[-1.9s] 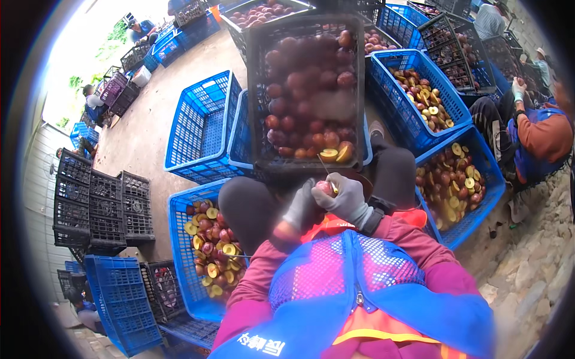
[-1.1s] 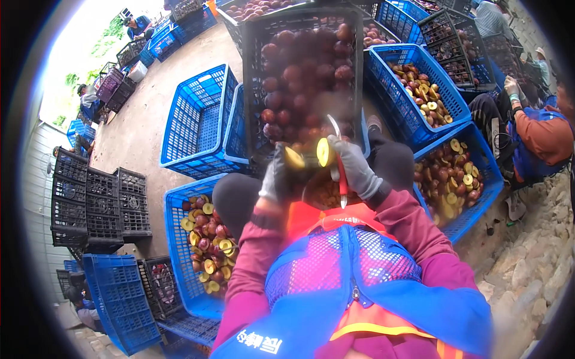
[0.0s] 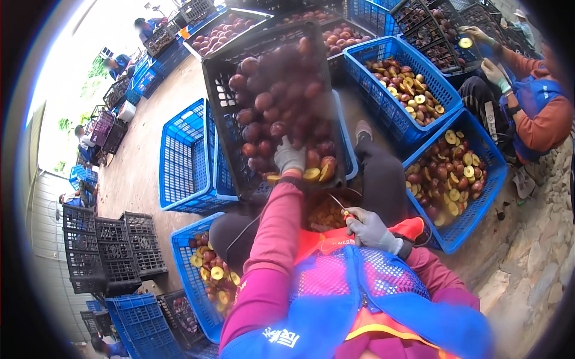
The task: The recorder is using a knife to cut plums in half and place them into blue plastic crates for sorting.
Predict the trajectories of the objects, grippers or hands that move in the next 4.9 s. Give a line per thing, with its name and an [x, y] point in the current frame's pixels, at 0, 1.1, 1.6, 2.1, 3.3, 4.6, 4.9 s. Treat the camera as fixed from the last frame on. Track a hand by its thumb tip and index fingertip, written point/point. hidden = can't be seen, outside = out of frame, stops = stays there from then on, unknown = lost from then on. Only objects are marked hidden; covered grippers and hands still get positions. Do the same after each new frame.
red-handled paring knife: [346, 215] [309, 188] [307, 192] [306, 191] [301, 210] [303, 221] [319, 224]
red plum: [289, 144] [289, 206] [294, 211] [298, 203] [281, 201] [278, 206] [254, 206]
left hand: [303, 145]/[286, 138] [292, 210]/[297, 200] [290, 215]/[303, 201] [306, 208]/[291, 190] [287, 206]/[278, 202] [266, 206]/[280, 208] [237, 198]/[257, 204]
right hand: [348, 218]/[342, 214] [311, 198]/[304, 184] [309, 199]/[305, 206] [310, 200]/[316, 180] [300, 220]/[307, 216] [304, 228]/[306, 219] [317, 225]/[316, 206]

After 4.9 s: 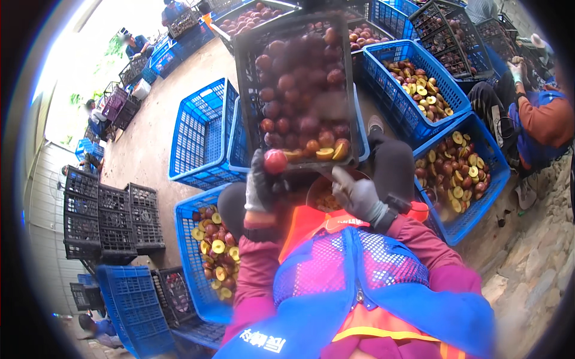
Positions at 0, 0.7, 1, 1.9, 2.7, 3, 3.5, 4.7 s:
red-handled paring knife: [336, 183] [334, 175] [322, 185] [354, 153] [348, 125] [316, 138] [309, 153] [310, 176]
red plum: [275, 162] [323, 186] [319, 194] hidden hidden hidden hidden hidden
large purple plum: hidden hidden hidden hidden [305, 128] [298, 156] [304, 170] [283, 166]
left hand: [260, 152]/[279, 160] [318, 177]/[321, 180] [328, 202]/[328, 194] [208, 198]/[198, 196] [294, 124]/[308, 123] [282, 158]/[306, 149] [288, 165]/[311, 161] [263, 170]/[285, 157]
right hand: [333, 186]/[334, 164] [318, 179]/[324, 186] [316, 190]/[328, 189] [338, 133]/[338, 139] [349, 133]/[340, 127] [317, 150]/[310, 139] [314, 166]/[317, 156] [312, 186]/[312, 177]

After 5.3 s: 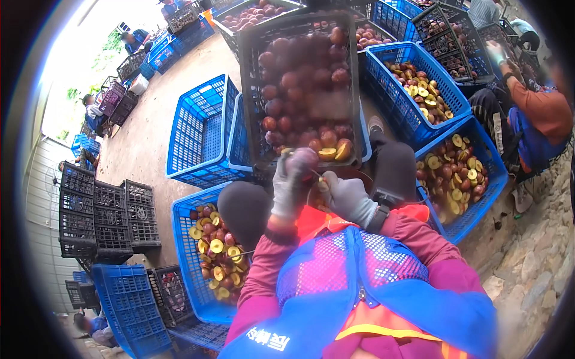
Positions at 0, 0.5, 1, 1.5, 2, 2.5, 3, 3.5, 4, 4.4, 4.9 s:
red-handled paring knife: [322, 180] [322, 184] [375, 165] [374, 162] [363, 168] [372, 170] [351, 181] [355, 180] [360, 181] [369, 162] [370, 176]
large purple plum: [303, 164] [302, 167] [299, 158] [352, 166] [363, 173] [316, 173] [265, 184] [261, 169] [347, 172] [256, 201] hidden
left hand: [306, 166]/[308, 159] [288, 159]/[300, 159] [283, 147]/[306, 150] [345, 157]/[353, 158] [396, 185]/[400, 175] [333, 178]/[331, 164] [251, 178]/[264, 173] [241, 157]/[262, 157] [290, 142]/[284, 140] [258, 195]/[265, 192] [322, 132]/[313, 128]
right hand: [320, 188]/[327, 183] [320, 191]/[328, 184] [363, 168]/[367, 151] [362, 165]/[361, 166] [362, 161]/[355, 155] [369, 136]/[349, 144] [344, 158]/[332, 169] [350, 158]/[336, 170] [355, 158]/[344, 166] [359, 152]/[352, 148] [363, 179]/[359, 181]

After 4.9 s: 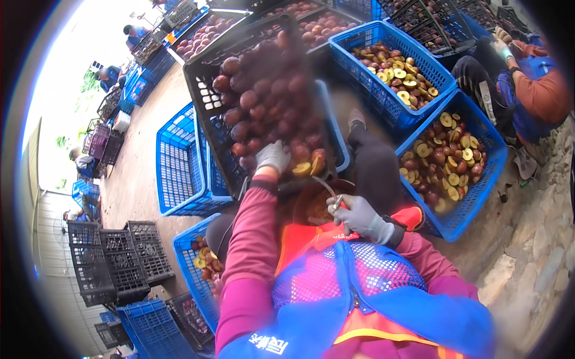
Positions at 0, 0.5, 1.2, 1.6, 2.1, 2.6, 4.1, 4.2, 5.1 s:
red-handled paring knife: [340, 201] [346, 198] [348, 196] [354, 182] [327, 168] [276, 197] [278, 245] [279, 246] [291, 229]
purple-red plum: hidden hidden hidden hidden [281, 156] [267, 199] [258, 212] [259, 212] [278, 204]
left hand: [288, 154]/[280, 150] [297, 151]/[276, 134] [296, 153]/[274, 141] [292, 152]/[272, 142] [268, 171]/[271, 153] [230, 213]/[260, 193] [237, 254]/[248, 224] [239, 252]/[249, 223] [255, 218]/[265, 205]
right hand: [330, 207]/[329, 206] [339, 207]/[338, 204] [343, 203]/[342, 205] [349, 194]/[347, 190] [330, 172]/[320, 175] [274, 211]/[268, 197] [284, 256]/[281, 245] [285, 256]/[282, 245] [290, 239]/[296, 234]

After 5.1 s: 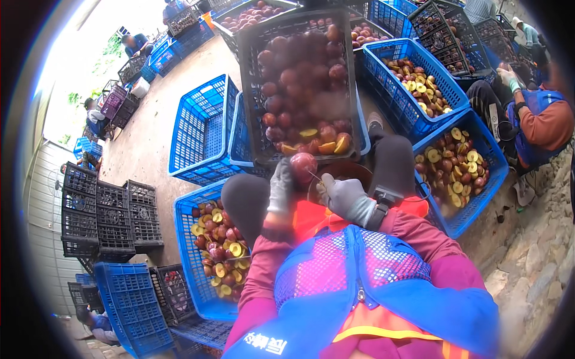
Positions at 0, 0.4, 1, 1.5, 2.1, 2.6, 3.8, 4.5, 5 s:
red-handled paring knife: [321, 181] [325, 185] [341, 188] [343, 160] [313, 180] [350, 167] [365, 144] [358, 111] [323, 145]
purple-red plum: [303, 168] [298, 167] [305, 173] [322, 176] [320, 183] [302, 165] [300, 132] hidden hidden
red plum: hidden hidden hidden hidden hidden hidden hidden [310, 131] [307, 161]
left hand: [290, 162]/[297, 158] [279, 158]/[303, 166] [283, 165]/[313, 174] [320, 174]/[321, 169] [320, 187]/[319, 172] [295, 153]/[309, 148] [287, 123]/[287, 112] [299, 131]/[312, 124] [297, 166]/[313, 155]
right hand: [318, 192]/[326, 187] [325, 190]/[325, 165] [344, 193]/[340, 175] [327, 167]/[325, 170] [312, 178]/[318, 171] [344, 141]/[328, 151] [367, 149]/[364, 158] [365, 125]/[355, 115] [327, 157]/[319, 141]

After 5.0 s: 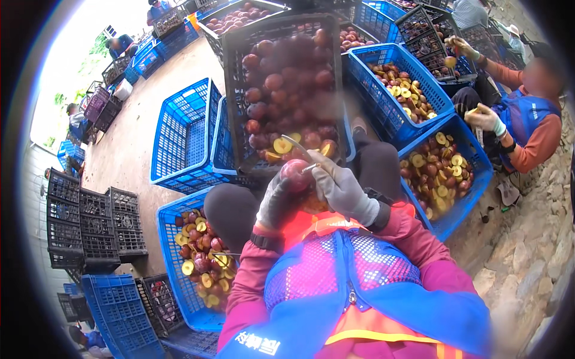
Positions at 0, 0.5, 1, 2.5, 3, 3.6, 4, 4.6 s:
red-handled paring knife: [313, 159] [324, 163] [317, 171] [327, 173] [314, 186] [327, 155] [316, 165] [332, 169]
red plum: [296, 175] [306, 182] [304, 186] [304, 197] [306, 195] [297, 175] [309, 178] [279, 155]
left hand: [286, 181]/[301, 168] [290, 185]/[315, 174] [313, 191]/[310, 177] [286, 182]/[314, 186] [295, 185]/[313, 186] [280, 172]/[299, 165] [303, 176]/[315, 167] [274, 160]/[285, 145]
right hand: [317, 172]/[308, 154] [324, 177]/[316, 163] [317, 182]/[318, 179] [312, 185]/[307, 183] [316, 190]/[312, 185] [331, 168]/[318, 157] [324, 170]/[319, 160] [333, 176]/[331, 163]

